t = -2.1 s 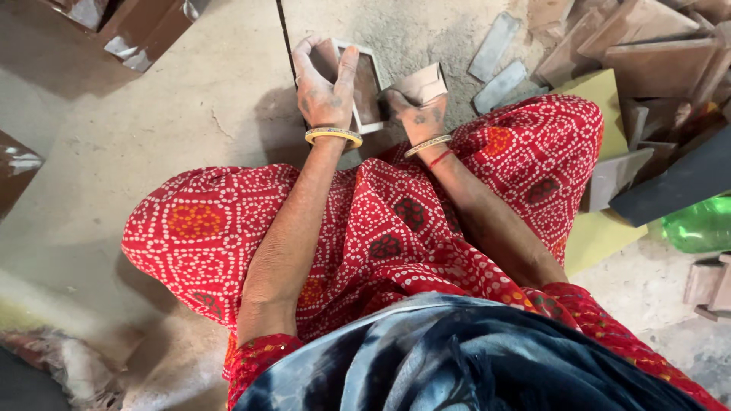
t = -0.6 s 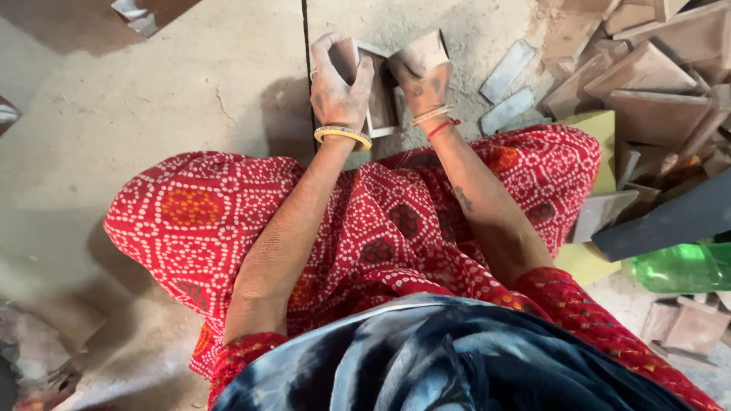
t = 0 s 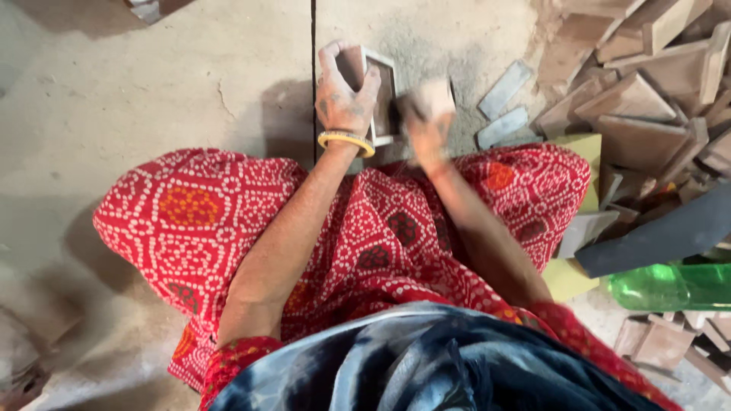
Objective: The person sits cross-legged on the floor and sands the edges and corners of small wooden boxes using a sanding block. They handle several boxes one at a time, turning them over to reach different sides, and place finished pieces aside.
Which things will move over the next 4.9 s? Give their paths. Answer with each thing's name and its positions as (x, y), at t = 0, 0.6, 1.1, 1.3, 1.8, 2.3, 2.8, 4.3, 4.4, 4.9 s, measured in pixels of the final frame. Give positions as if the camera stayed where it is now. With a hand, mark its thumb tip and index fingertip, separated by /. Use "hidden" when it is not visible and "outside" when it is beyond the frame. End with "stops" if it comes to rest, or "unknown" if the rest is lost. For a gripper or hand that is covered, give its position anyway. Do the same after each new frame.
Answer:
sandpaper sanding block: (429, 98) (432, 84) (439, 114) (429, 106) (430, 68) (429, 71) (432, 113) (438, 111) (435, 114) (429, 108)
left hand: (376, 69)/(342, 43) (381, 71)/(349, 43) (384, 73)/(351, 45) (387, 70)/(354, 41) (386, 72)/(358, 42) (382, 73)/(352, 45) (379, 70)/(352, 43) (375, 85)/(348, 71) (399, 96)/(351, 56) (376, 73)/(340, 46)
right hand: (409, 105)/(400, 90) (404, 92)/(404, 90) (409, 119)/(416, 116) (407, 104)/(411, 103) (408, 85)/(407, 76) (409, 88)/(396, 67) (407, 109)/(408, 101) (402, 116)/(405, 118) (401, 118)/(402, 120) (398, 112)/(401, 108)

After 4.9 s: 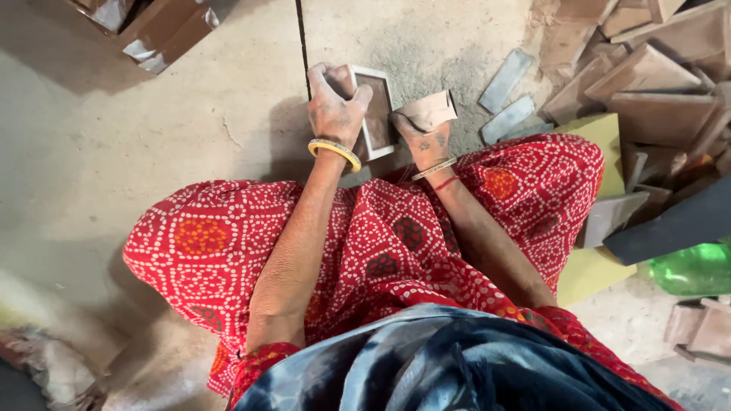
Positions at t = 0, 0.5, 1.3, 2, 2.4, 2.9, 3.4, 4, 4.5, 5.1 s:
small wooden box: (363, 110) (366, 107) (372, 112) (385, 110) (372, 107) (379, 104) stops
sandpaper sanding block: (426, 112) (435, 80) (430, 91) (429, 84) (446, 106) (430, 79) (426, 74) (431, 101) (438, 107) (434, 96)
left hand: (367, 86)/(330, 66) (371, 77)/(333, 65) (385, 113)/(357, 57) (390, 112)/(370, 59) (374, 85)/(334, 60) (391, 85)/(352, 57) (381, 88)/(347, 57) (380, 89)/(347, 56) stops
right hand: (396, 120)/(399, 116) (402, 90)/(405, 82) (398, 105)/(399, 98) (401, 105)/(406, 103) (415, 116)/(421, 113) (401, 89)/(404, 85) (406, 88)/(401, 78) (408, 110)/(399, 101) (410, 122)/(408, 117) (414, 107)/(406, 98)

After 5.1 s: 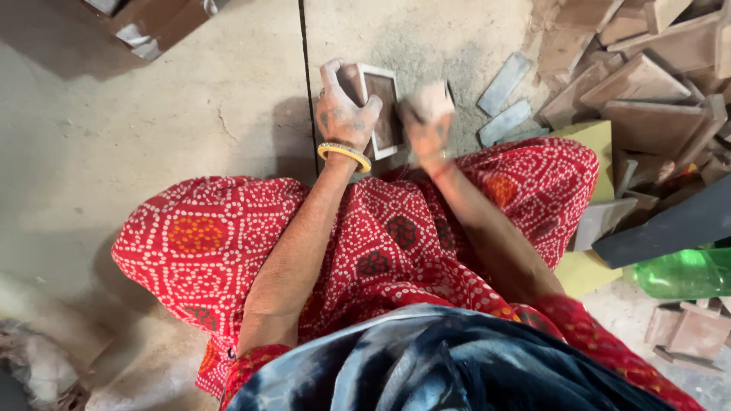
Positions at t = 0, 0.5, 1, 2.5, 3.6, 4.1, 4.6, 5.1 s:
sandpaper sanding block: (428, 100) (420, 101) (424, 98) (430, 119) (421, 89) (429, 119) (425, 117) (421, 95)
left hand: (373, 98)/(343, 62) (372, 95)/(340, 60) (372, 97)/(341, 64) (374, 94)/(345, 54) (369, 85)/(342, 68) (364, 84)/(333, 69) (364, 79)/(335, 64) (367, 79)/(337, 64)
right hand: (407, 111)/(400, 101) (400, 99)/(394, 89) (399, 100)/(395, 91) (398, 125)/(404, 123) (392, 97)/(400, 93) (400, 133)/(399, 126) (394, 112)/(388, 104) (398, 105)/(387, 88)

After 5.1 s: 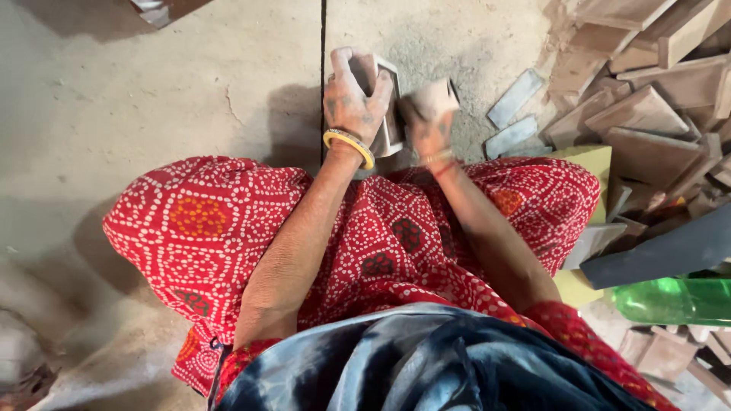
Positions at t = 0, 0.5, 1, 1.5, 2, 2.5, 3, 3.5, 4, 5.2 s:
small wooden box: (378, 104) (380, 104) (377, 100) (378, 102) (379, 102) (381, 101) (376, 108) (364, 109) (376, 107) (375, 107)
sandpaper sanding block: (432, 98) (431, 69) (430, 65) (436, 104) (436, 118) (429, 83) (427, 90) (460, 131) (429, 120) (424, 98)
left hand: (383, 75)/(354, 56) (385, 74)/(354, 55) (380, 70)/(349, 50) (382, 72)/(352, 51) (385, 71)/(357, 50) (384, 73)/(355, 51) (378, 76)/(352, 54) (360, 82)/(332, 79) (392, 84)/(357, 44) (381, 81)/(349, 50)
right hand: (408, 106)/(398, 87) (403, 90)/(404, 84) (398, 77)/(400, 73) (402, 96)/(415, 85) (408, 121)/(409, 114) (405, 86)/(394, 76) (398, 99)/(396, 78) (420, 120)/(444, 108) (397, 122)/(401, 122) (397, 101)/(393, 97)

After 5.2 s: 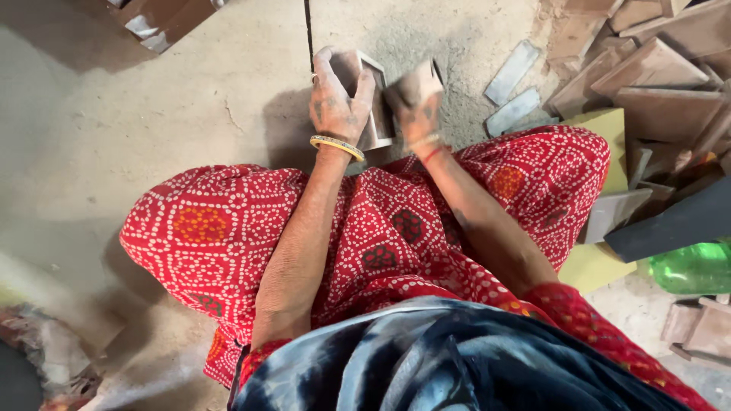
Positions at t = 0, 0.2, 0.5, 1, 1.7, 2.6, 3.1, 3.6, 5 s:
small wooden box: (364, 99) (364, 97) (366, 97) (364, 96) (362, 104) (364, 101) (362, 102) (365, 102) (350, 90)
sandpaper sanding block: (416, 85) (418, 90) (418, 67) (411, 59) (414, 96) (421, 104) (420, 112) (414, 96) (414, 109)
left hand: (367, 73)/(333, 48) (367, 74)/(333, 49) (363, 74)/(329, 48) (365, 73)/(332, 48) (353, 78)/(321, 56) (358, 77)/(323, 52) (359, 78)/(323, 56) (361, 80)/(328, 57) (355, 72)/(316, 40)
right hand: (390, 92)/(385, 88) (391, 90)/(385, 84) (381, 67)/(387, 66) (380, 70)/(390, 63) (399, 102)/(389, 91) (410, 89)/(394, 78) (393, 101)/(389, 90) (388, 89)/(384, 88) (381, 120)/(389, 118)

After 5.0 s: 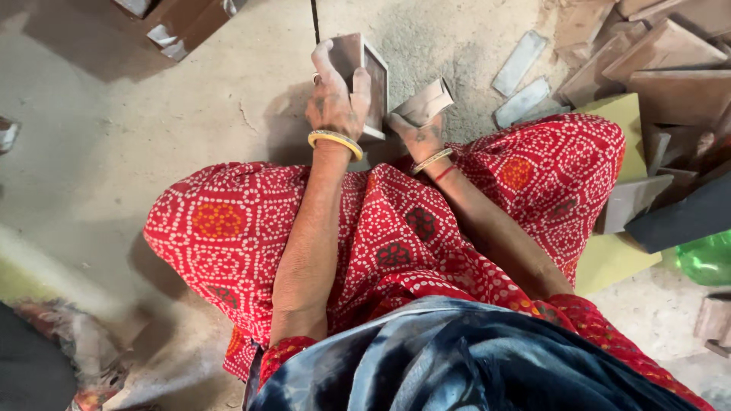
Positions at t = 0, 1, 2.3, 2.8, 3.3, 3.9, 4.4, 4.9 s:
small wooden box: (359, 87) (386, 102) (382, 110) (372, 108) (396, 93) (400, 101) (413, 98) (405, 103)
sandpaper sanding block: (423, 104) (444, 107) (370, 91) (399, 71) (432, 61) (422, 71) (457, 63) (421, 77)
left hand: (362, 69)/(324, 41) (353, 120)/(360, 69) (372, 106)/(371, 88) (342, 119)/(344, 95) (409, 143)/(380, 106) (422, 136)/(390, 86) (424, 137)/(392, 84) (424, 139)/(401, 78)
right hand: (390, 117)/(398, 115) (442, 117)/(437, 96) (391, 91)/(384, 56) (402, 74)/(406, 48) (426, 72)/(436, 39) (410, 90)/(412, 63) (449, 79)/(457, 46) (445, 138)/(426, 68)

